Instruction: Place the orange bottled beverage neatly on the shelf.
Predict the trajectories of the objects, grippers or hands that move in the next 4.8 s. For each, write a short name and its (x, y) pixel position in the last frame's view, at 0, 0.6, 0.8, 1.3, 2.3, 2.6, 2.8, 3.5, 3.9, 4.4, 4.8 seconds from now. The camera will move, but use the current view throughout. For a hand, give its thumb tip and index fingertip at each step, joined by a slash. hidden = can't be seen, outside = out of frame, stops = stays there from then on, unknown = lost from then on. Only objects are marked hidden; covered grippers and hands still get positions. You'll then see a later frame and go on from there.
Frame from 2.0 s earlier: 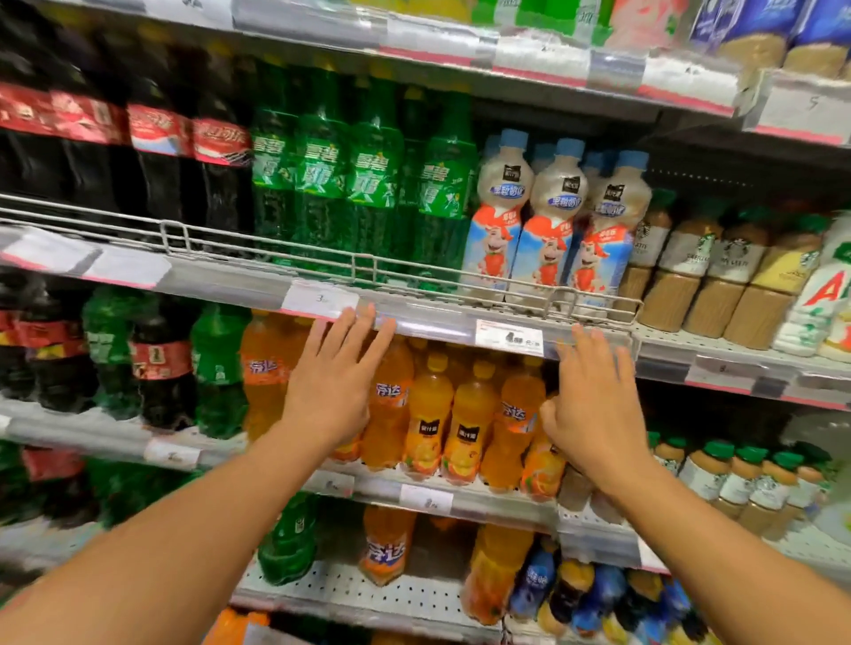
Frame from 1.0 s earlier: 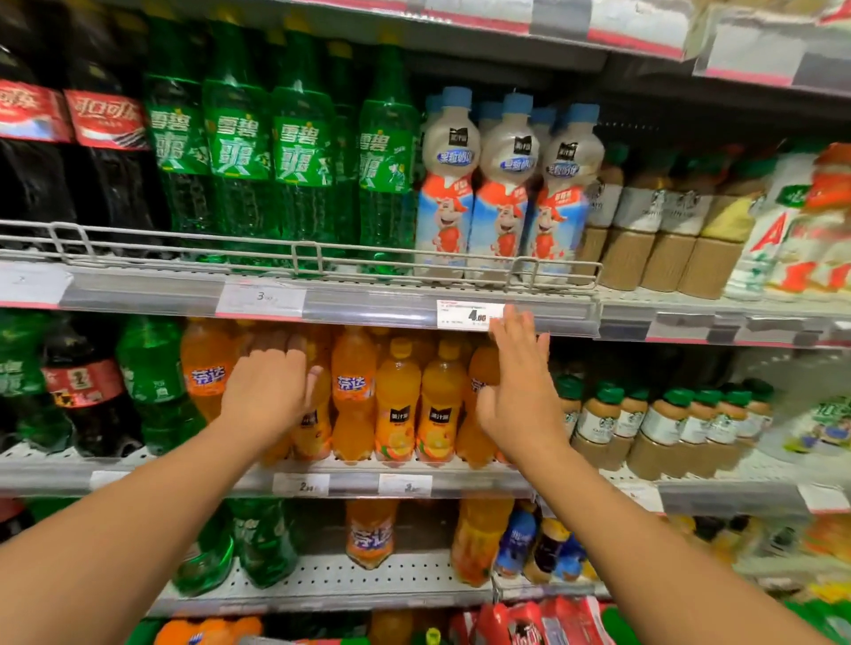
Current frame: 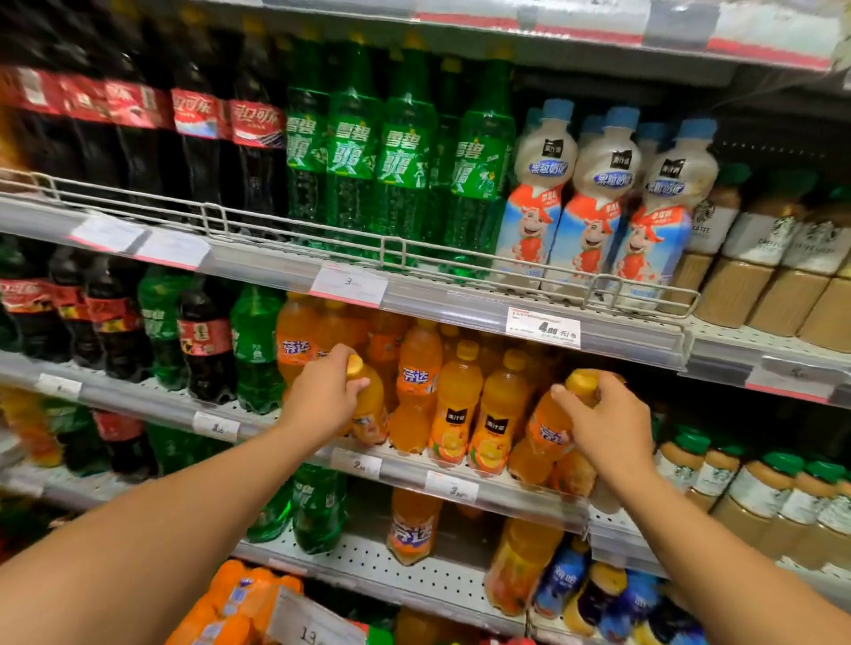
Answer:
Minute Maid orange juice bottle: (366, 403) (180, 419) (138, 422) (162, 416) (460, 464) (568, 438) (569, 427) (546, 428) (543, 426) (549, 439) (549, 439)
orange Fanta bottle: (549, 430) (365, 392) (340, 386) (390, 395) (419, 392) stops
left hand: (366, 372)/(355, 355) (253, 373)/(254, 351) (216, 379)/(218, 358) (230, 376)/(233, 356) (495, 423)/(488, 376) (431, 358)/(458, 278) (412, 354)/(451, 283) (418, 353)/(450, 281) (417, 360)/(450, 280) (398, 342)/(453, 281) (397, 345)/(455, 284)
right hand: (556, 383)/(569, 391) (370, 353)/(385, 340) (343, 343)/(354, 335) (373, 333)/(370, 319) (439, 477)/(470, 418) (545, 425)/(581, 384) (548, 416)/(585, 383) (527, 412)/(577, 370) (527, 413)/(577, 370) (555, 394)/(535, 375) (556, 351)/(538, 336)

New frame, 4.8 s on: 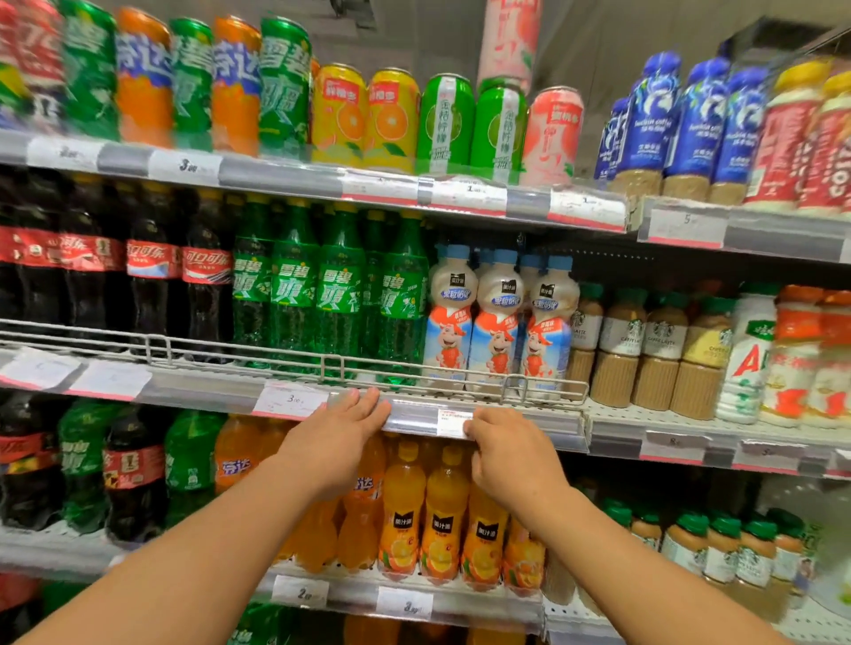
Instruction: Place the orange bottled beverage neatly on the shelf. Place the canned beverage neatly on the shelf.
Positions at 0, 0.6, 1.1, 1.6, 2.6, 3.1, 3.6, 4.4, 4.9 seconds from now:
pink peach drink can: (509, 40) (509, 40) (509, 40) (508, 25) (617, 111) (602, 147) stops
left hand: (339, 454)/(390, 391) (322, 250)/(341, 166) (416, 199)/(406, 180) (401, 197)/(418, 179) (412, 199)/(424, 182) (403, 194)/(413, 183) (402, 223)/(394, 189) (274, 239)/(318, 171) (267, 237)/(305, 167)
right hand: (482, 446)/(467, 432) (475, 242)/(474, 179) (517, 91)/(519, 89) (488, 41)/outside (589, 98)/(634, 53) (576, 139)/(620, 98) (544, 158)/(563, 90) (471, 252)/(477, 175) (379, 245)/(368, 163)

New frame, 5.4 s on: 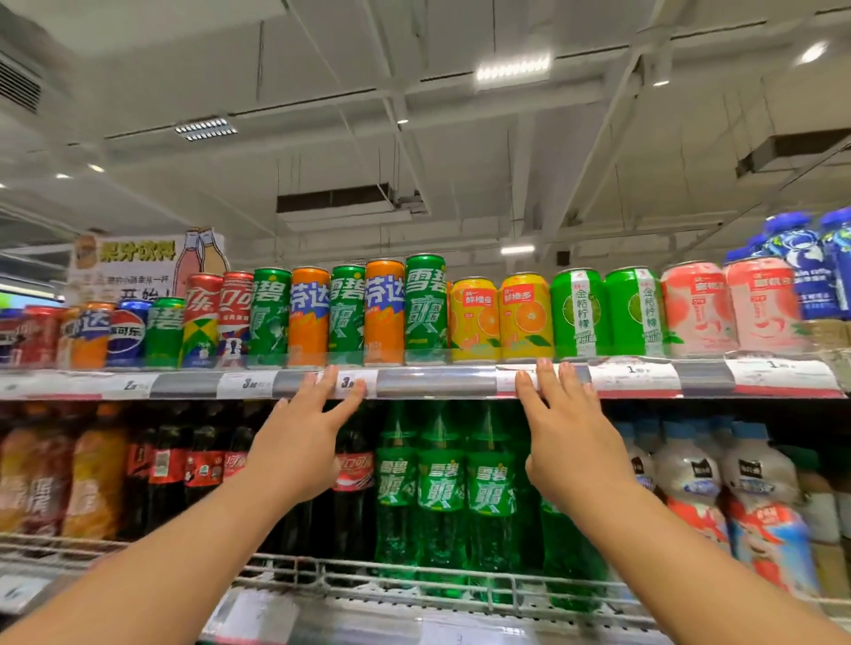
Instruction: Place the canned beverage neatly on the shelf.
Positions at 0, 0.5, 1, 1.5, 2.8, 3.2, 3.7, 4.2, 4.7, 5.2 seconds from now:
tall orange Fanta can: (308, 317) (308, 317) (308, 317) (314, 323) (213, 305) (129, 401) (104, 425) (136, 442) (224, 456) (296, 405)
tall green Sprite can: (425, 309) (425, 309) (425, 309) (426, 310) (329, 226) (278, 284) (301, 310) (314, 316) stops
left hand: (330, 446)/(363, 372) (335, 433)/(363, 369) (293, 289)/(291, 239) (324, 302)/(314, 253) (235, 271)/(216, 235) (160, 366)/(146, 330) (139, 391)/(123, 360) (168, 405)/(156, 372) (247, 414)/(233, 372) (295, 356)/(280, 312)
right hand: (539, 432)/(522, 358) (505, 415)/(508, 383) (408, 275)/(427, 223) (406, 295)/(427, 252) (305, 196)/(327, 152) (251, 249)/(276, 214) (275, 281)/(297, 267) (281, 289)/(311, 257) (154, 495)/(207, 449) (274, 440)/(315, 403)

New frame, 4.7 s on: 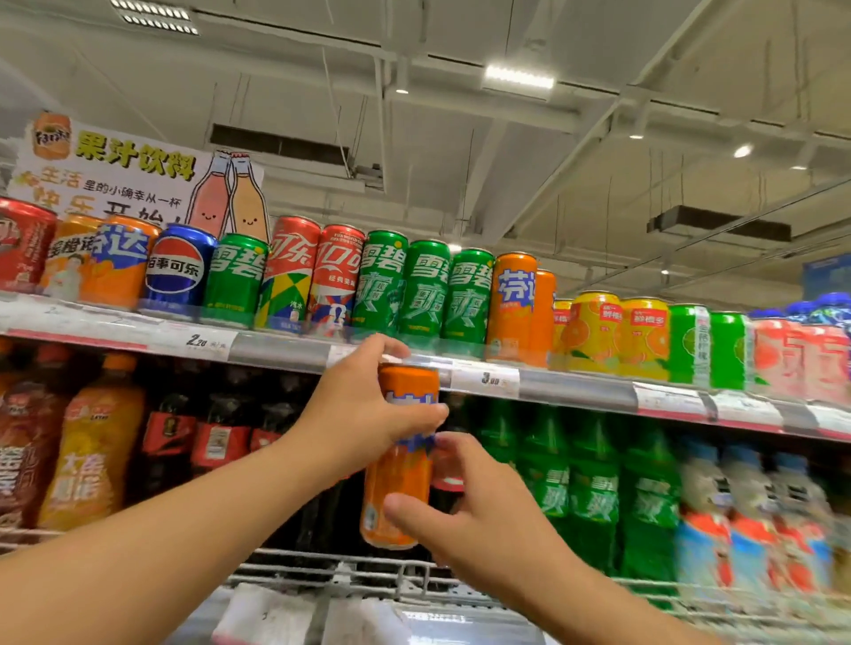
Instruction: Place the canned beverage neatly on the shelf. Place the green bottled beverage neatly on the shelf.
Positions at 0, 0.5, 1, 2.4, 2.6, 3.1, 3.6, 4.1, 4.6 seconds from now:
tall orange Fanta can: (402, 455) (537, 410) (591, 277) (561, 323) (561, 323) (561, 323) (561, 323) (561, 323) hidden
left hand: (448, 411)/(413, 356) (579, 362)/(525, 303) (405, 422)/(414, 346) (374, 626)/(382, 529) (363, 644)/(367, 574) outside/(347, 631) outside/(334, 641) outside outside
right hand: (387, 506)/(410, 448) (514, 448)/(539, 410) (566, 293)/(595, 277) outside/(476, 578) outside/(467, 618) outside/(474, 608) outside/(489, 631) outside outside/(419, 644)

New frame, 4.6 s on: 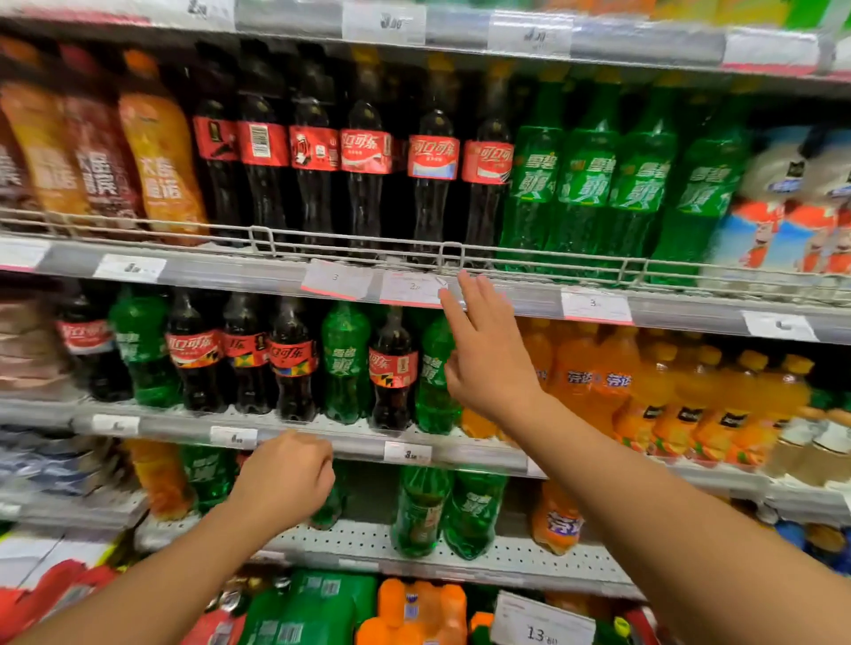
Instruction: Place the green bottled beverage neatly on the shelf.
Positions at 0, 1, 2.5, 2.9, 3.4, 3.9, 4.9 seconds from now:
green Sprite bottle: (144, 346) (144, 346) (121, 353) (110, 365) (99, 430) (48, 441) outside
Coca-Cola bottle: (392, 370) (392, 370) (392, 370) (394, 370) (384, 376) (369, 376) (82, 359)
left hand: (330, 455)/(323, 468) (175, 338)/(171, 268) (122, 320)/(115, 323) (104, 344)/(95, 332) (95, 378)/(91, 364) (41, 377)/(31, 368) outside
right hand: (451, 356)/(447, 288) (403, 354)/(417, 294) (378, 344)/(402, 332) (366, 306)/(398, 300) (364, 320)/(374, 329) (343, 321)/(348, 333) (22, 312)/(8, 308)

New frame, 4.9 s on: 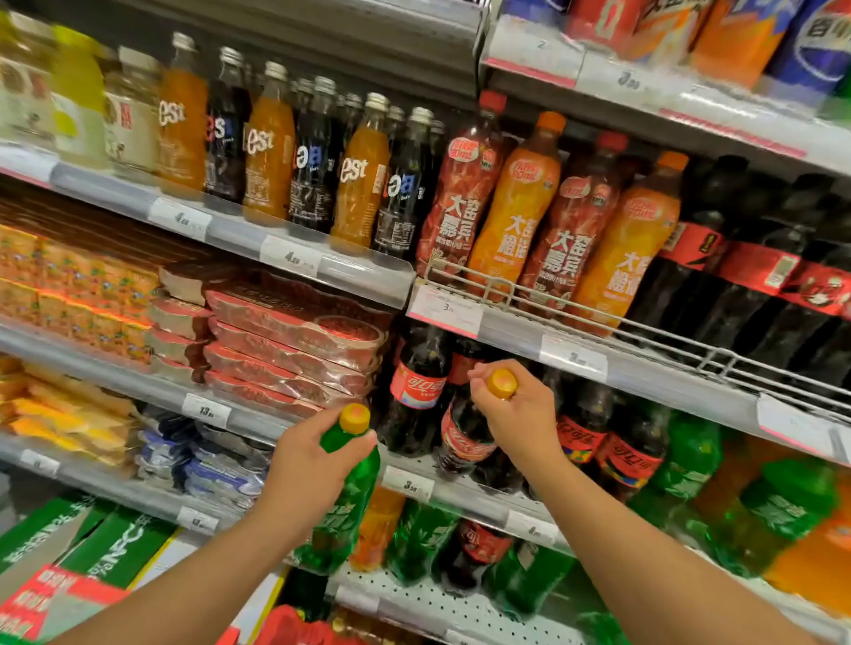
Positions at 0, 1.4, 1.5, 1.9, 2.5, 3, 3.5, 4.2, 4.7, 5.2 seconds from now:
green Sprite bottle: (339, 492) (352, 468) (355, 472) (444, 511) (761, 620) (844, 529) (744, 509) (724, 503) (711, 518) (715, 515)
Coca-Cola bottle: (468, 428) (470, 411) stops
left hand: (375, 433)/(374, 417) (383, 415)/(382, 407) (388, 414)/(387, 405) (492, 460)/(490, 442) (850, 617)/(823, 550) (662, 439)/(710, 375) (652, 435)/(707, 376) (646, 439)/(701, 378) (643, 444)/(702, 380) (638, 443)/(699, 380)
right hand: (471, 381)/(472, 379) (476, 337)/(494, 330) (478, 348)/(504, 340) (448, 520)/(466, 449) (753, 625)/(776, 544) outside (763, 520)/(779, 472) (745, 493)/(766, 489) (691, 422)/(695, 441) (709, 425)/(707, 431)

